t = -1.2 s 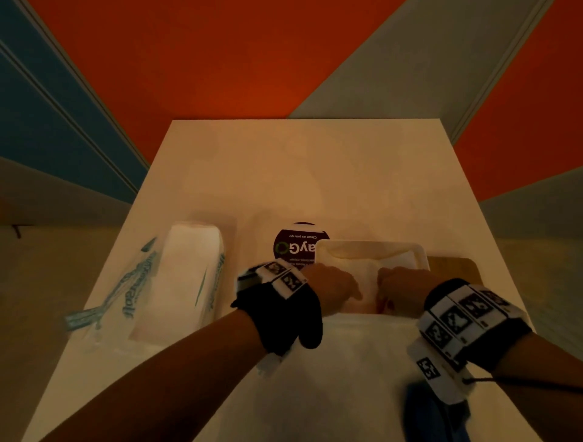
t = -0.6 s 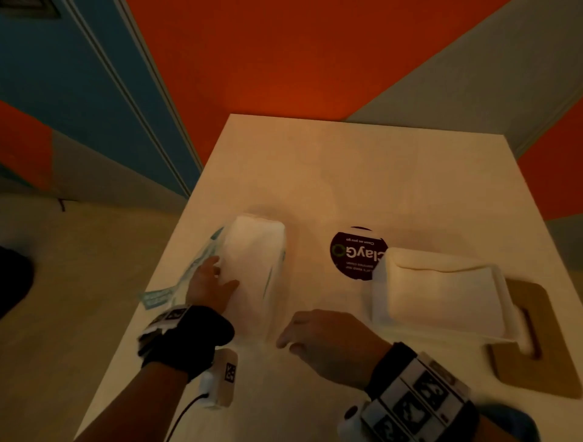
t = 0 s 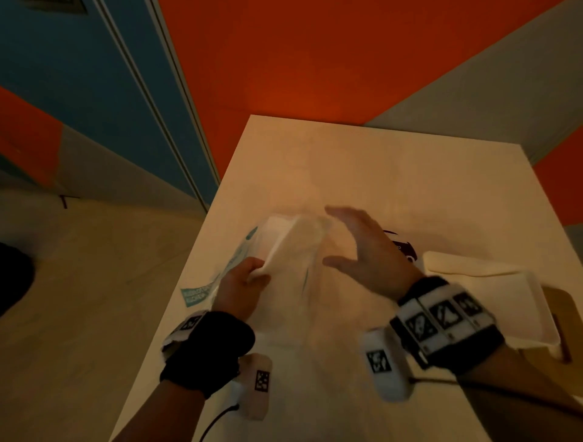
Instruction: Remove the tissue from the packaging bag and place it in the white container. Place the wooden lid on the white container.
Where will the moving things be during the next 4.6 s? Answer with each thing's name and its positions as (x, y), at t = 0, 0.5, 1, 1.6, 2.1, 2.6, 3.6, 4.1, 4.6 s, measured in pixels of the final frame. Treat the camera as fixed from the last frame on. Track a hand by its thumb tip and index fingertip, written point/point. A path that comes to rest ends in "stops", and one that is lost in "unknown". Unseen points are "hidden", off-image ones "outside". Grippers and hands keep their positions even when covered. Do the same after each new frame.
white folded tissue: (290, 269) (334, 254) (498, 284) (483, 297) (502, 300) (508, 302) (499, 301) (489, 295) (538, 289)
wooden lid with slot: (563, 339) (563, 339) (563, 339) (563, 339) (563, 339) (563, 339) (560, 329) outside (529, 293)
left hand: (267, 275)/(273, 274) (290, 264)/(289, 243) (442, 248)/(436, 229) (432, 269)/(440, 253) (466, 302)/(475, 291) (498, 326)/(483, 294) (483, 305)/(471, 302) (479, 302)/(470, 302) (475, 286)/(497, 303)
right hand: (320, 256)/(323, 203) (372, 235)/(369, 221) (532, 284)/(555, 247) (509, 304)/(498, 298) (525, 311)/(526, 298) (537, 287)/(538, 288) (514, 343)/(549, 308) outside/(577, 302) (556, 339)/(512, 290)

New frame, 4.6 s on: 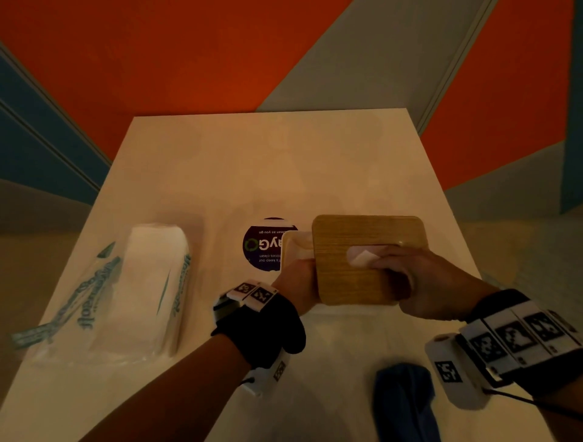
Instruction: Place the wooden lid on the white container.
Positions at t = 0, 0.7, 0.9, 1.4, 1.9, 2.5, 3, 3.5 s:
white folded tissue: (361, 257) (334, 255) (331, 259) (329, 262) (332, 262) (336, 263) (334, 260) (348, 257)
wooden lid with slot: (370, 260) (337, 263) (336, 265) (336, 265) (338, 261) (342, 263) (347, 270) (353, 273)
left hand: (324, 262)/(338, 276) (286, 254)/(286, 242) (283, 251)/(285, 239) (287, 257)/(287, 247) (290, 262)/(291, 255) (293, 274)/(289, 256) (315, 293)/(298, 248) (315, 290)/(298, 245)
right hand: (393, 299)/(357, 259) (354, 300)/(325, 262) (348, 302)/(324, 268) (353, 301)/(325, 272) (358, 293)/(325, 265) (364, 297)/(330, 265) (345, 273)/(330, 255) (369, 248)/(360, 236)

